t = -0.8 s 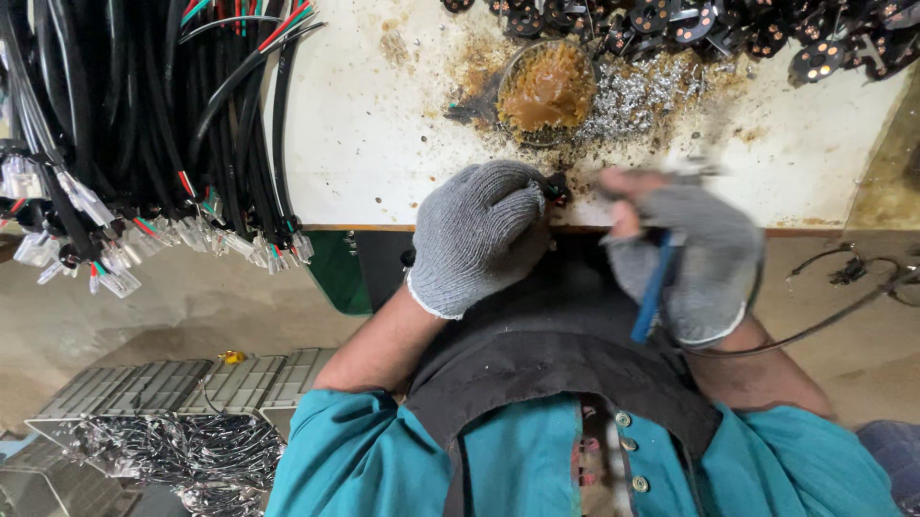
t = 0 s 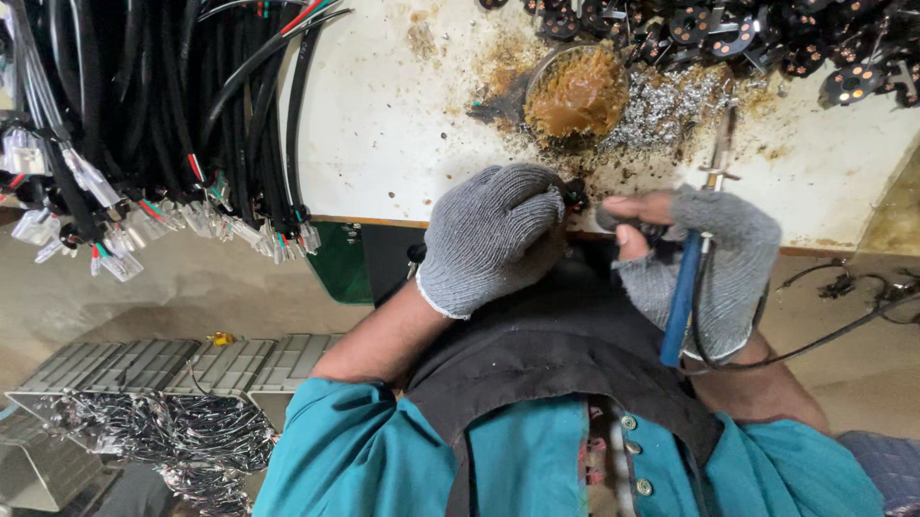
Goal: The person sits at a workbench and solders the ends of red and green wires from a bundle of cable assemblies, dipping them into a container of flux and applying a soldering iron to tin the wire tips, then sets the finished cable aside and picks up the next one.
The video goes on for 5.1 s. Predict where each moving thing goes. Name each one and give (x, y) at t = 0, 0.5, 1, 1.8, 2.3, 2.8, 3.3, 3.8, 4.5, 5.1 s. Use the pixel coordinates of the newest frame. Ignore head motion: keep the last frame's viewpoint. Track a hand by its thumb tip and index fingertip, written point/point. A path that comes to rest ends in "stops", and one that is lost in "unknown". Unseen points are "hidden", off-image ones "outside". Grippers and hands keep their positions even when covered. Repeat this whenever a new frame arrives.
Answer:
blue-handled soldering iron: (697, 234) (690, 231) (710, 224) (699, 235) (638, 293) (637, 292) (683, 250) (655, 240) (662, 241) (648, 235)
black cable with round contact disc: (569, 203) (568, 201) (569, 203) (567, 200) (570, 205) (570, 205) (571, 205) (570, 208) (565, 201) (471, 233)
left hand: (557, 232)/(559, 206) (557, 230)/(558, 207) (555, 233)/(557, 208) (558, 225)/(557, 203) (562, 224)/(560, 205) (562, 232)/(560, 207) (559, 232)/(559, 206) (561, 240)/(556, 210) (559, 226)/(556, 203) (481, 251)/(474, 202)
right hand: (616, 229)/(619, 208) (608, 225)/(613, 203) (617, 212)/(644, 191) (619, 235)/(643, 217) (608, 282)/(607, 266) (615, 285)/(606, 267) (627, 259)/(634, 238) (607, 219)/(609, 207) (598, 214)/(641, 216) (594, 210)/(610, 207)

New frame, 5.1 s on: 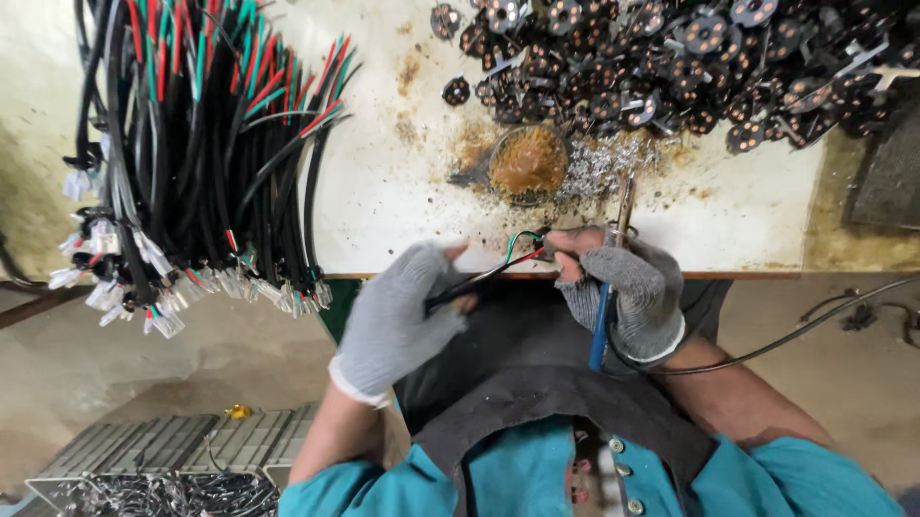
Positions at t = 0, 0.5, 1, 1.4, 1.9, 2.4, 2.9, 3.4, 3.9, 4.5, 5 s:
blue-handled soldering iron: (611, 273) (718, 241) (719, 253) (649, 274) (662, 277) (662, 255) (628, 247) (646, 267) (670, 285) stops
black cable with round contact disc: (467, 284) outside outside hidden hidden hidden hidden hidden hidden hidden hidden
black disc with copper contacts: hidden hidden hidden (559, 265) (533, 262) (556, 234) stops
black cable with red and green wires: (310, 180) (310, 180) (310, 180) (310, 180) (310, 180) (310, 180) (306, 166) (432, 265) (519, 311) (521, 324) (523, 301)
left hand: (471, 298)/(462, 256) outside (555, 280)/(557, 240) (548, 283)/(544, 265) (525, 281)/(525, 272) (543, 272)/(560, 246) (334, 190)/(311, 176) (440, 261)/(431, 248) (525, 331)/(523, 293) (554, 356)/(526, 314) (558, 306)/(556, 291)
right hand: (563, 255)/(576, 252) (644, 192)/(673, 168) (615, 225)/(630, 230) (583, 273)/(591, 265) (595, 281)/(601, 259) (588, 241)/(611, 243) (566, 236)/(596, 240) (562, 266)/(599, 243) (581, 289)/(593, 283) (587, 298)/(598, 286) (581, 294)/(626, 273)

